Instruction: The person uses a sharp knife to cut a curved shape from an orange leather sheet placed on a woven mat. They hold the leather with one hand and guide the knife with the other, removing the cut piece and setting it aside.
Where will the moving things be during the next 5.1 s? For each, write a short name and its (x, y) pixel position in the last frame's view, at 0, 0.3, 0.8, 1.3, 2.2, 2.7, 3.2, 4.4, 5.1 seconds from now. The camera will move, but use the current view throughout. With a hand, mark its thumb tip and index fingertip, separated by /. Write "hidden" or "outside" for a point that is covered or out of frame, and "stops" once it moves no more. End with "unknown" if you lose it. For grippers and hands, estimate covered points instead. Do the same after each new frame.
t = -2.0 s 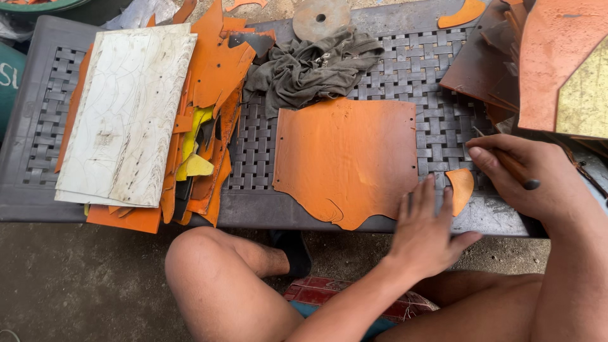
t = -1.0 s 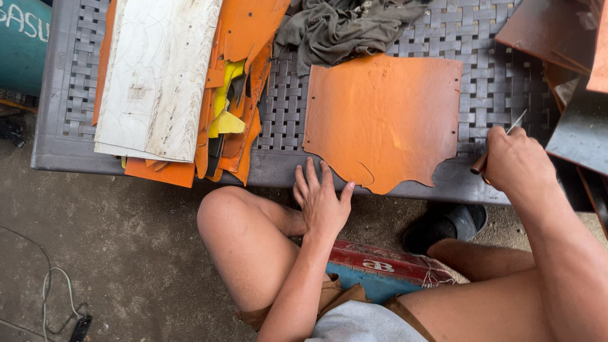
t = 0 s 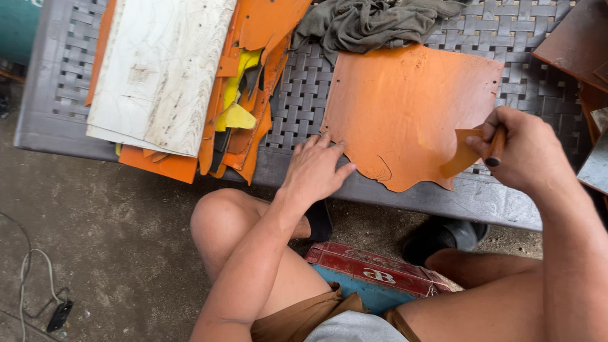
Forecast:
wooden-handled awl: (498, 143) (455, 148) (426, 141) (457, 159) (428, 175) (430, 175) (430, 177) (433, 176) (431, 131)
small curved orange leather template: (464, 152) (429, 159) (408, 161) (413, 137) (394, 163) (393, 163) (394, 166) (400, 165) (394, 157)
left hand: (351, 168)/(342, 144) (361, 173)/(351, 148) (339, 153)/(337, 136) (340, 152)/(337, 136) (387, 185)/(374, 156) (382, 182)/(379, 160) (373, 176)/(380, 161) (382, 186)/(384, 172) (387, 191)/(382, 191)
right hand: (471, 143)/(491, 145) (430, 152)/(450, 149) (407, 150)/(424, 147) (428, 164)/(436, 162) (405, 187)/(423, 177) (406, 187)/(427, 178) (407, 190)/(424, 179) (412, 186)/(417, 169) (403, 123)/(395, 137)

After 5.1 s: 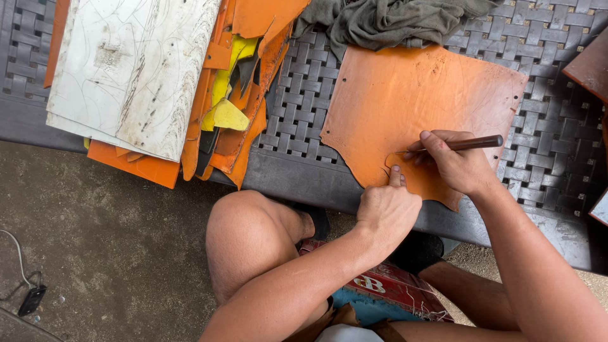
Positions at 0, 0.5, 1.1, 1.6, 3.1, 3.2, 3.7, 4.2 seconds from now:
wooden-handled awl: (454, 145) (456, 170) (463, 251) (449, 245) (398, 162) (392, 168) (409, 123) (384, 131)
small curved orange leather template: (410, 170) (411, 176) hidden hidden (410, 193) (408, 193) (407, 177) (405, 178)
left hand: (399, 205)/(394, 204) (401, 203)/(394, 202) (419, 184)/(413, 187) (422, 192)/(419, 191) (429, 202)/(421, 195) (429, 201)/(421, 194) (422, 195)/(414, 187) (421, 199)/(417, 189)
right hand: (425, 134)/(412, 147) (430, 156)/(422, 167) (443, 227)/(426, 222) (425, 218)/(420, 223) (384, 177)/(409, 182) (381, 175)/(407, 175) (379, 131)/(392, 148) (366, 142)/(387, 155)

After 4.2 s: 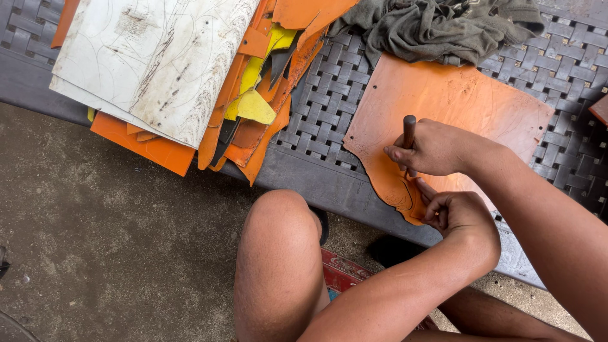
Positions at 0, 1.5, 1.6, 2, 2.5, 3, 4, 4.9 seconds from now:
wooden-handled awl: (409, 143) (513, 247) (510, 247) (509, 241) (511, 244) (511, 242) (462, 243) (513, 245)
small curved orange leather template: (416, 192) (382, 191) (376, 193) (371, 197) (409, 218) (427, 216) (429, 211) (435, 219)
left hand: (431, 215)/(427, 204) (391, 214)/(362, 184) (375, 216)/(347, 185) (372, 219)/(354, 190) (392, 202)/(405, 203) (403, 204)/(423, 202) (400, 199)/(407, 180) (408, 219)/(427, 188)
right hand: (390, 151)/(407, 167) (489, 229)/(497, 222) (489, 229)/(496, 221) (486, 226)/(493, 216) (491, 225)/(493, 218) (490, 226)/(493, 219) (449, 235)/(454, 224) (484, 237)/(492, 225)

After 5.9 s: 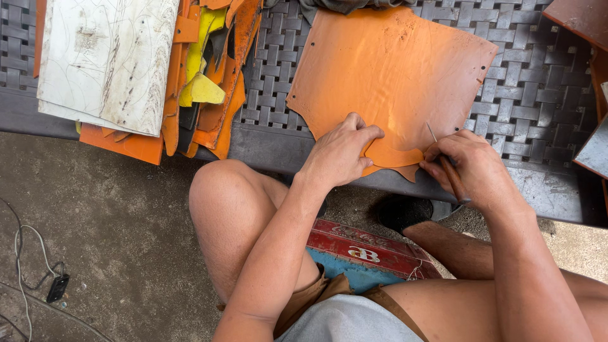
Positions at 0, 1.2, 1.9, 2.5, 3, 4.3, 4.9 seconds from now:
wooden-handled awl: (447, 166) (462, 156) (438, 164) (429, 164) (397, 159) stops
small curved orange leather template: (392, 156) (393, 155) (389, 154) (388, 141) (355, 146) (362, 137) (362, 138)
left hand: (367, 165)/(380, 135) (324, 120)/(331, 103) (325, 121)/(332, 108) (326, 129)/(333, 115) (347, 154)/(344, 126) (332, 138)/(354, 116) (335, 136)/(354, 124)
right hand: (429, 168)/(432, 158) (434, 157)/(440, 144) (417, 164)/(420, 152) (421, 156)/(417, 155) (375, 160)/(392, 153) (371, 167)/(391, 153) (372, 171)/(390, 153)

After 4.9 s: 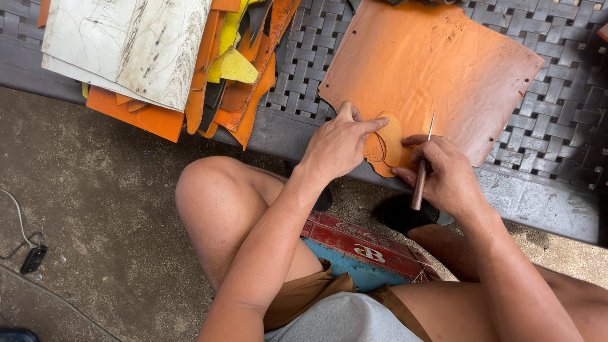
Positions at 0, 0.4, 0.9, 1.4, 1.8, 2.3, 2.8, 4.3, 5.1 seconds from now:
wooden-handled awl: (424, 166) (423, 166) (506, 151) (584, 140) (572, 151) (440, 170) (489, 167) (464, 170) (501, 166)
small curved orange leather template: (390, 139) (389, 139) (392, 142) (391, 140) (390, 140) (392, 138) (404, 145) (419, 161) (426, 161)
left hand: (363, 134)/(384, 123) (363, 134)/(383, 123) (383, 145)/(385, 125) (392, 161)/(384, 128) (390, 160)/(381, 127) (391, 148)/(394, 111) (384, 142)/(389, 135) (396, 163)/(405, 147) (396, 157)/(405, 140)
right hand: (398, 174)/(420, 159) (398, 173)/(418, 159) (481, 119)/(497, 126) (560, 102)/(569, 121) (551, 116)/(545, 131) (420, 164)/(435, 159) (462, 154)/(479, 154) (442, 178)/(459, 168) (475, 171)/(494, 166)

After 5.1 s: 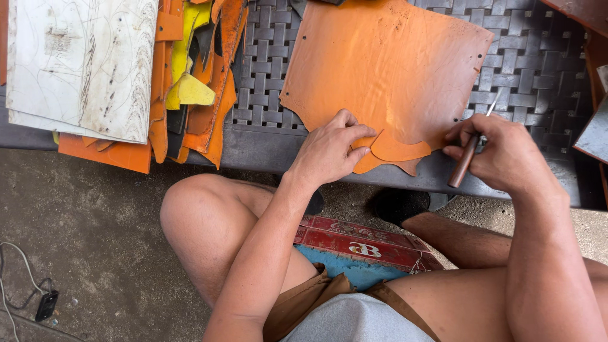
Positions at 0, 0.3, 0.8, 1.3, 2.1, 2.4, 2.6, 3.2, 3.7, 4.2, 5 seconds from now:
wooden-handled awl: (472, 144) (458, 147) (460, 145) (459, 144) (471, 140) (526, 126) (508, 129) (466, 130) stops
left hand: (366, 151)/(373, 133) (369, 155)/(371, 140) (355, 142)/(370, 139) (351, 137)/(369, 133) (340, 124)/(346, 115) (347, 128)/(351, 115) (362, 140)/(361, 116) (375, 158)/(376, 132) (371, 158)/(375, 133) (370, 157)/(374, 134) (360, 154)/(375, 125)
right hand: (447, 154)/(465, 146) (436, 157)/(456, 148) (437, 155)/(456, 146) (434, 153)/(456, 146) (445, 140)/(463, 142) (491, 121)/(511, 128) (480, 128)/(491, 126) (436, 143)/(460, 133) (435, 150)/(457, 135) (433, 149)/(458, 135) (433, 145)/(459, 134)

